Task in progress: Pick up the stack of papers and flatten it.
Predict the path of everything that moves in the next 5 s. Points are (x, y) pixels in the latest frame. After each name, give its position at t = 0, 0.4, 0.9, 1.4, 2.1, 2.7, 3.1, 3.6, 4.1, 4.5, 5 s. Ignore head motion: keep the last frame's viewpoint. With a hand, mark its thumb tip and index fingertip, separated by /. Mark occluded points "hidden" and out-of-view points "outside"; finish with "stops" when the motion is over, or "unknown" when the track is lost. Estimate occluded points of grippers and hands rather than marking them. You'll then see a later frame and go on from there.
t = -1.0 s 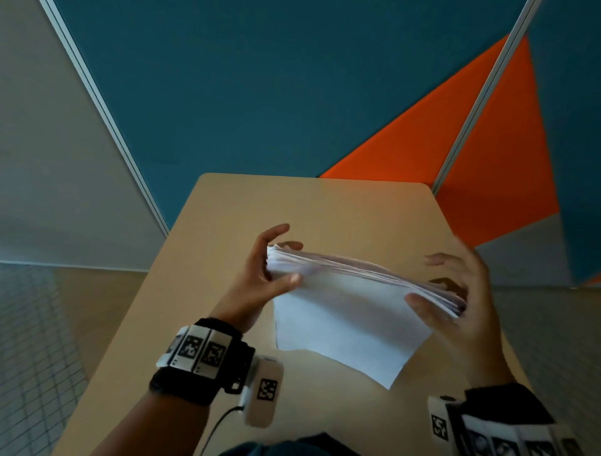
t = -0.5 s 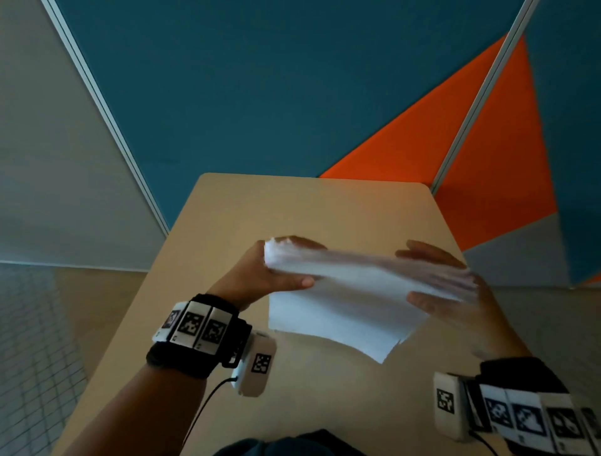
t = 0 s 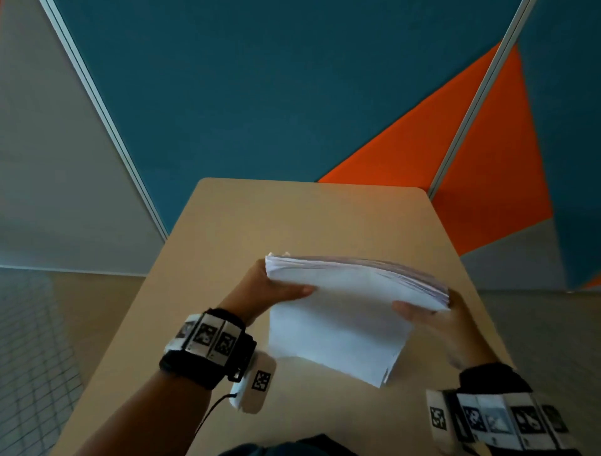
stack of white paper: (347, 310) (345, 301) (344, 303) (349, 305) (349, 290) (347, 290) (336, 288) (317, 295) (317, 297) stops
left hand: (318, 288)/(318, 260) (318, 273)/(311, 251) (302, 246)/(299, 253) (304, 294)/(304, 274) (306, 271)/(311, 251) (311, 288)/(310, 273) (302, 294)/(298, 288) (293, 291)/(280, 297) (293, 361)/(259, 302) (300, 355)/(264, 308) (291, 355)/(267, 311)
right hand: (391, 302)/(391, 275) (392, 294)/(412, 253) (399, 277)/(396, 249) (394, 299)/(395, 258) (387, 287)/(380, 262) (374, 316)/(379, 293) (368, 301)/(370, 290) (341, 293)/(353, 295) (341, 362)/(368, 306) (350, 352)/(370, 310) (342, 351)/(366, 312)

